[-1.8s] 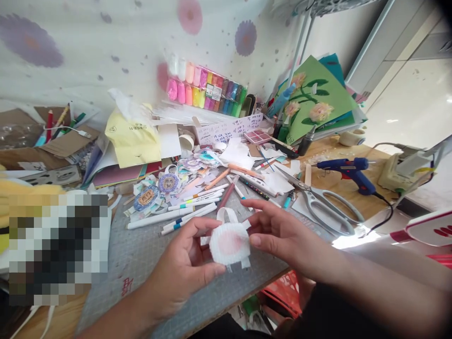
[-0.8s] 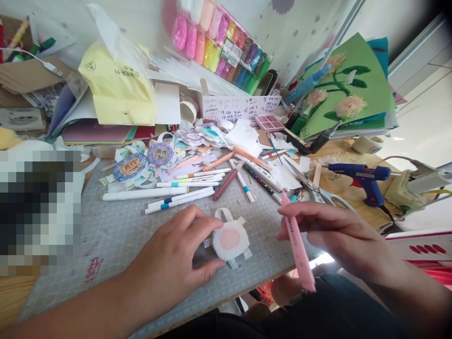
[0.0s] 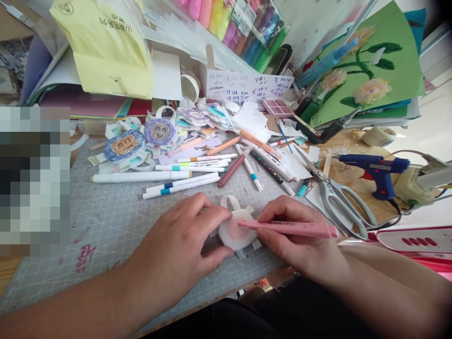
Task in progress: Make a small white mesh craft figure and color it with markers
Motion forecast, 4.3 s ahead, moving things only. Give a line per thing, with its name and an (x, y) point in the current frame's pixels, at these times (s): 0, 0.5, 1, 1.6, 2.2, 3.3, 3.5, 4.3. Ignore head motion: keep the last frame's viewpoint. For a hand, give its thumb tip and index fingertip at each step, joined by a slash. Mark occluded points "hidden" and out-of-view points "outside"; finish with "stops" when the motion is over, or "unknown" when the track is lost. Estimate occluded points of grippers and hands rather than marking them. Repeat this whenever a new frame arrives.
pink marker: (291, 229) (292, 233) (292, 229) (290, 230) (285, 232) (289, 218) (290, 218) (296, 222)
left hand: (228, 247)/(231, 223) (229, 246)/(230, 224) (229, 247)/(232, 222) (226, 245)/(230, 221) (225, 245)/(228, 218) (222, 242)/(227, 220) stops
right hand: (258, 228)/(264, 231) (256, 231)/(261, 237) (256, 229)/(262, 235) (255, 232)/(261, 236) (252, 237)/(255, 239) (256, 222)/(263, 227) (255, 223)/(261, 228) (260, 222)/(269, 229)

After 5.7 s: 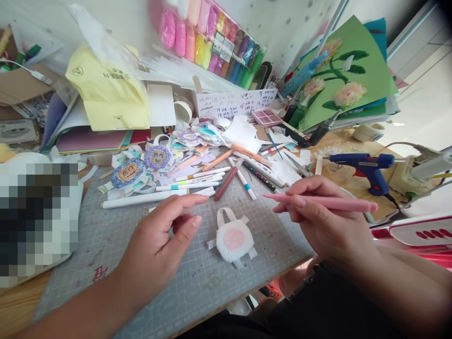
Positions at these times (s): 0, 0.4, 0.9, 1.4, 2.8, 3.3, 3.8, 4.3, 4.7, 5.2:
pink marker: (323, 202) (297, 234) (258, 246) (301, 184) hidden hidden (272, 205) stops
pale peach marker: (188, 162) (188, 162) (188, 162) (188, 162) (188, 162) (189, 160) (185, 178) (261, 244) (266, 249) (229, 207)
left hand: (200, 218)/(207, 201) (219, 244)/(210, 240) (228, 268)/(213, 258) (199, 210)/(186, 212) (192, 276)/(201, 294) (184, 254)/(197, 264) (173, 196)/(176, 190) (229, 261)/(209, 259) (227, 259)/(206, 267) (213, 231)/(201, 240)
right hand: (292, 197)/(292, 198) (309, 239)/(292, 233) (274, 269)/(270, 258) (303, 192)/(291, 186) (206, 166)/(205, 158) (193, 170)/(192, 161) (224, 173)/(220, 173) (243, 258)/(236, 236) (242, 283)/(232, 258) (243, 199)/(243, 195)

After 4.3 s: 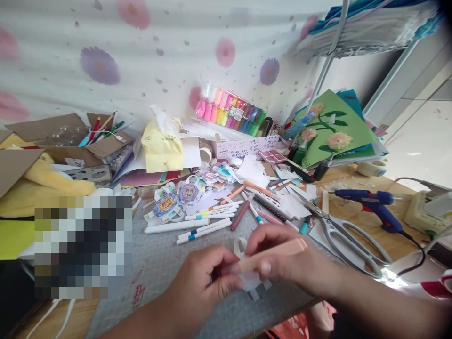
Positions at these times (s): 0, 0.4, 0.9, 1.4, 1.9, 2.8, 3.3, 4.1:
white mesh craft figure: (250, 276) (250, 276) (250, 276) (250, 276) (252, 268) (250, 287) (246, 281) (246, 281)
pale peach marker: (270, 256) (275, 265) (248, 233) (298, 224) (280, 240) (295, 237) (283, 253) (289, 256)
left hand: (248, 278)/(231, 281) (247, 278)/(229, 288) (234, 256)/(223, 264) (231, 254)/(226, 273) (242, 289)/(240, 262) (231, 295)/(253, 266) (237, 294)/(246, 263) (234, 290)/(246, 262)
right hand: (259, 268)/(253, 256) (259, 290)/(251, 275) (257, 226)/(256, 224) (281, 220)/(285, 225) (262, 239)/(273, 246) (277, 237)/(287, 242) (268, 258)/(281, 262) (272, 259)/(285, 263)

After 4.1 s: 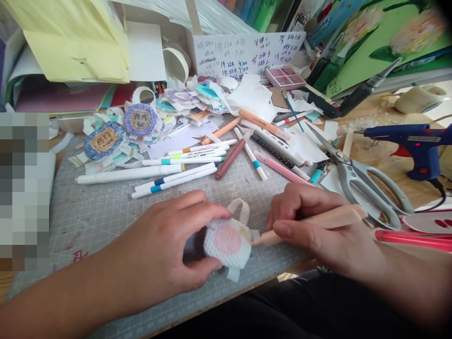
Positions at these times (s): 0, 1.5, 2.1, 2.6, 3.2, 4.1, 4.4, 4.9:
white mesh craft figure: (228, 242) (231, 240) (233, 239) (235, 239) (236, 237) (235, 236) (232, 237) (231, 236)
pale peach marker: (311, 226) (313, 229) (314, 235) (317, 232) (317, 229) (319, 234) (317, 237) (310, 237)
left hand: (212, 251)/(230, 219) (220, 255)/(227, 221) (221, 253)/(226, 220) (221, 253)/(226, 220) (218, 253)/(223, 223) (220, 252)/(219, 222) stops
right hand: (271, 222)/(290, 227) (269, 222)/(289, 229) (271, 230)/(294, 240) (277, 226)/(297, 236) (278, 217)/(295, 231) (281, 223)/(300, 238) (275, 225)/(292, 240) (272, 226)/(289, 239)

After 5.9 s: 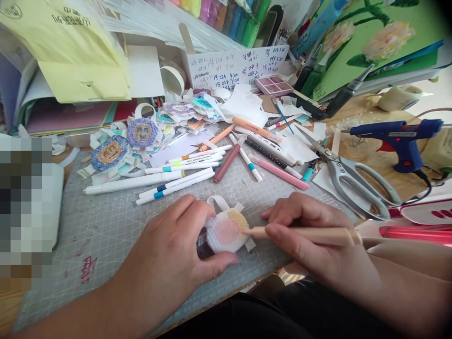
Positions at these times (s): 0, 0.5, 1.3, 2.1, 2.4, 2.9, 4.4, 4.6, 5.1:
pale peach marker: (304, 235) (301, 258) (316, 251) (321, 232) (312, 231) (312, 227) (291, 202) (288, 205) (307, 201)
left hand: (232, 252)/(213, 230) (225, 250)/(214, 234) (227, 253)/(213, 233) (226, 253)/(213, 231) (224, 253)/(212, 231) (226, 253)/(211, 231) (215, 251)/(218, 230) (216, 251)/(218, 229) (200, 228)/(216, 202)
right hand: (265, 229)/(284, 240) (260, 247)/(276, 255) (271, 241)/(286, 253) (278, 220)/(293, 232) (273, 223)/(287, 233) (273, 216)/(287, 227) (259, 194)/(274, 204) (259, 198)/(275, 208) (276, 196)/(293, 207)

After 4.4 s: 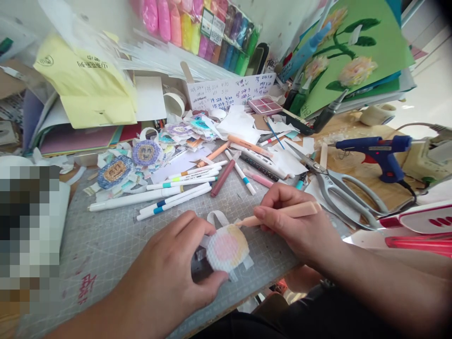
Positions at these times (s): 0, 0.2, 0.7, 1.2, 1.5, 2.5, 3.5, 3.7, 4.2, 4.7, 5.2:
white mesh craft figure: (227, 248) (226, 248) (222, 238) (227, 241) (226, 241) (213, 237) stops
pale peach marker: (280, 215) (278, 218) (294, 213) (294, 214) (290, 212) (268, 218) (266, 220) (268, 216) (267, 214) (271, 220) (270, 214)
left hand: (212, 266)/(214, 245) (212, 266)/(215, 243) (197, 243)/(213, 216) (236, 274)/(220, 212) (227, 255)/(223, 209) (209, 259)/(204, 225) (205, 255)/(205, 224) stops
right hand: (250, 208)/(265, 217) (251, 212)/(267, 221) (267, 210)/(283, 220) (271, 198)/(278, 212) (266, 197)/(276, 212) (241, 217)/(255, 223) (240, 215)/(257, 224) (242, 214)/(257, 222) (242, 211)/(259, 221) (243, 214)/(261, 224) (243, 208)/(259, 218)

